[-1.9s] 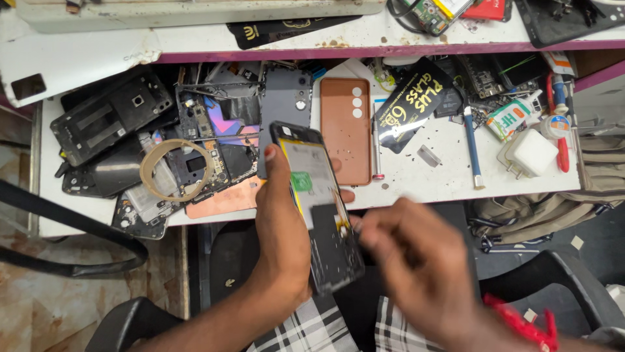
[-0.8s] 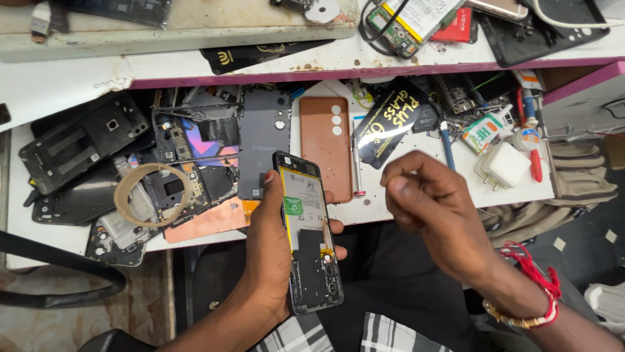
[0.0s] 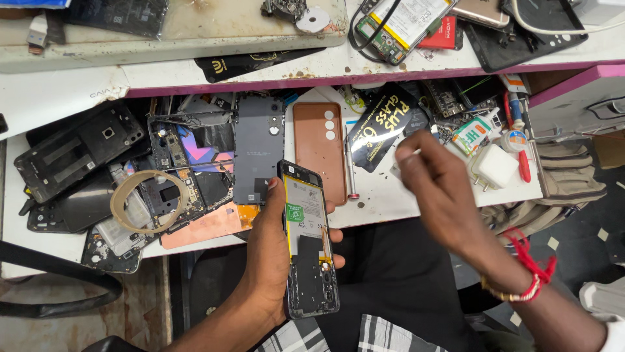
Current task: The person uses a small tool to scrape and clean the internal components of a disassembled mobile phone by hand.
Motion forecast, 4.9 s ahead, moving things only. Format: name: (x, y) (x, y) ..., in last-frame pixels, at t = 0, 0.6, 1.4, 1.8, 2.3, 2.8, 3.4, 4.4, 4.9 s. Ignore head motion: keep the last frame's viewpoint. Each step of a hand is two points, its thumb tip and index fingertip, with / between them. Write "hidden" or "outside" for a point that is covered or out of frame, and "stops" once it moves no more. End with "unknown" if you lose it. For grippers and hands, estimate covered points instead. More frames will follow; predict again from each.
opened smartphone with exposed battery: (309, 239) (306, 234) (303, 231) (303, 217) (310, 179) (393, 235) (320, 200) (309, 205) (300, 202)
thin metal tweezers: hidden hidden (416, 141) hidden hidden hidden (348, 260) (338, 271) (325, 274)
left hand: (271, 180)/(321, 192) (269, 176)/(319, 187) (263, 175)/(317, 182) (248, 160)/(323, 165) (199, 148)/(314, 139) (340, 193)/(426, 224) (271, 160)/(343, 172) (262, 168)/(326, 178) (247, 170)/(318, 181)
right hand: (399, 152)/(397, 168) (420, 144)/(411, 139) (425, 125)/(412, 116) (391, 165)/(383, 156) (370, 207)/(367, 213) (414, 162)/(397, 169) (368, 271)/(365, 251) (355, 279)/(347, 255) (338, 279)/(337, 265)

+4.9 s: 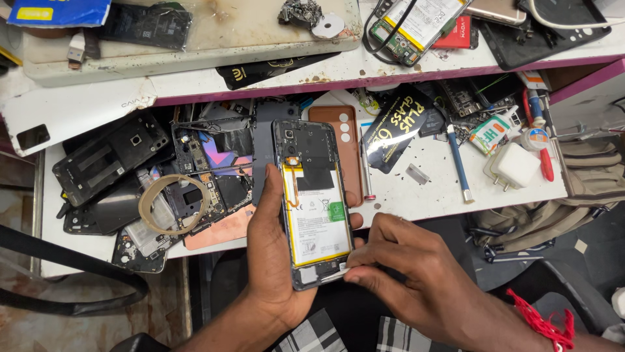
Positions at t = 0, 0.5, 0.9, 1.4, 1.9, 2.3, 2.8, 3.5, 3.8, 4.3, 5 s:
opened smartphone with exposed battery: (313, 204) (315, 207) (317, 209) (297, 206) (292, 210) (290, 213) (300, 210) (289, 212) (288, 212) stops
thin metal tweezers: (340, 275) (335, 280) (328, 287) (335, 296) (333, 286) (333, 280) (333, 272) (327, 285) (329, 289) (334, 276) (328, 284)
left hand: (262, 174)/(331, 184) (266, 173)/(333, 179) (272, 180)/(334, 184) (243, 192)/(313, 181) (245, 194)/(307, 182) (242, 191)/(307, 184) (248, 183)/(319, 183) (236, 196)/(303, 188) (237, 193)/(303, 186) (231, 187)/(303, 178) (229, 185)/(304, 177)
right hand: (353, 280)/(351, 266) (348, 291)/(345, 273) (337, 297)/(340, 281) (333, 306)/(342, 304) (341, 279)/(343, 294) (346, 268)/(338, 260) (351, 284)/(322, 262) (349, 291)/(334, 270) (341, 295)/(339, 290) (351, 286)/(346, 268) (341, 296)/(329, 272)

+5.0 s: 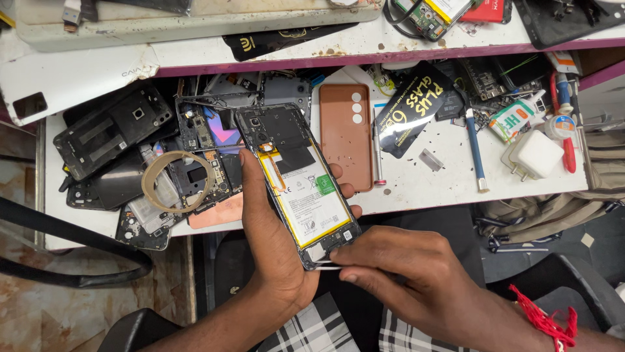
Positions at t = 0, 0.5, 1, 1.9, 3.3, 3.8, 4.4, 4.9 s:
opened smartphone with exposed battery: (298, 185) (296, 185) (288, 177) (283, 177) (283, 169) (325, 181) (340, 185) (335, 186)
thin metal tweezers: (335, 266) (323, 264) (336, 252) (332, 263) (340, 242) (331, 262) (328, 271) (331, 270)
left hand: (236, 158)/(315, 154) (238, 162)/(313, 158) (231, 155)/(303, 152) (231, 157)/(298, 152) (224, 152)/(305, 141) (274, 148)/(351, 161) (294, 154)/(363, 172) (292, 159)/(356, 170)
right hand: (347, 279)/(336, 254) (346, 280)/(332, 258) (361, 262)/(343, 234) (340, 278)/(350, 277) (352, 257)/(344, 238) (347, 268)/(346, 249) (343, 276)/(339, 263) (345, 277)/(341, 264)

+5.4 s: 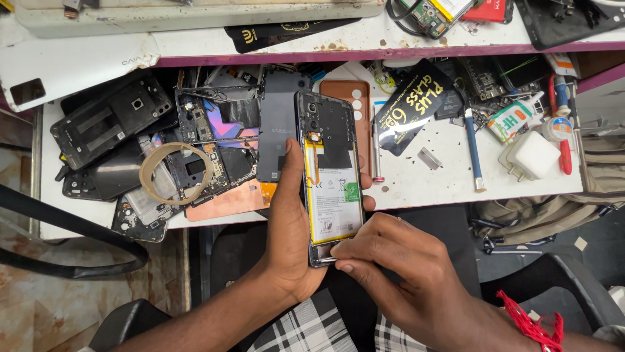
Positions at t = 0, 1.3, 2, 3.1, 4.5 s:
opened smartphone with exposed battery: (330, 178) (323, 168) (312, 161) (316, 162) (282, 153)
left hand: (285, 144)/(351, 158) (273, 137)/(348, 146) (255, 130)/(337, 140) (265, 133)/(343, 142) (231, 162)/(310, 132)
right hand: (342, 266)/(338, 252) (340, 271)/(335, 254) (348, 266)/(344, 257) (352, 279)/(350, 260) (334, 272)/(343, 286)

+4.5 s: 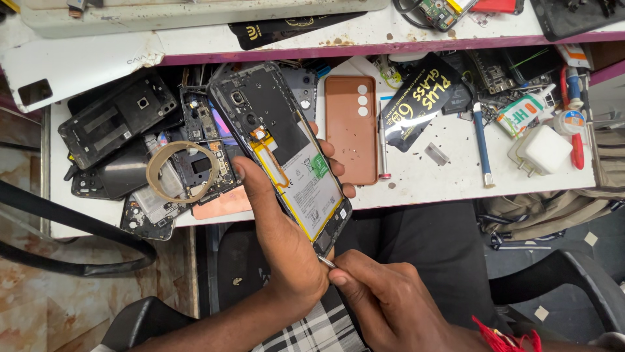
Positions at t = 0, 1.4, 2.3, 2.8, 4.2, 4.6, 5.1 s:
opened smartphone with exposed battery: (282, 155) (300, 166) (299, 170) stops
left hand: (229, 165)/(310, 133) (242, 155)/(324, 136) (243, 158)/(322, 144) (237, 158)/(320, 140) (240, 171)/(319, 147) (244, 159)/(328, 136) (241, 162)/(323, 145)
right hand: (337, 276)/(346, 289) (343, 281)/(339, 269) (355, 289)/(340, 264) (341, 279)/(338, 279) (342, 277)/(340, 305) (341, 280)/(350, 290) (340, 273)/(349, 281)

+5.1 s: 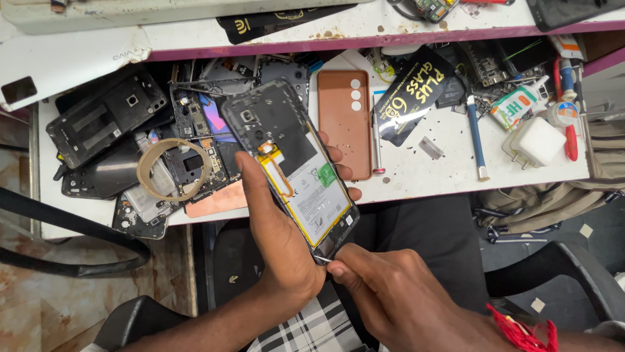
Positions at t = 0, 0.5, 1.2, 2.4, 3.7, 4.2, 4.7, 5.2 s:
opened smartphone with exposed battery: (291, 168) (286, 164) (271, 160) (304, 175) (325, 187) (325, 188) (329, 190) (332, 192)
thin metal tweezers: (325, 260) (324, 260) (331, 267) (348, 250) (342, 258) (335, 255) (337, 257) (341, 256)
left hand: (234, 159)/(317, 142) (229, 175)/(317, 139) (197, 157)/(302, 128) (237, 143)/(328, 144) (268, 142)/(358, 160) (268, 143)/(360, 160) (272, 144)/(361, 161) (276, 143)/(366, 162)
right hand: (336, 271)/(345, 278) (330, 268)/(341, 294) (341, 283)/(329, 291) (347, 265)/(368, 240) (362, 270)/(359, 246) (357, 269)/(356, 245) (356, 264)/(356, 240) (356, 264)/(366, 245)

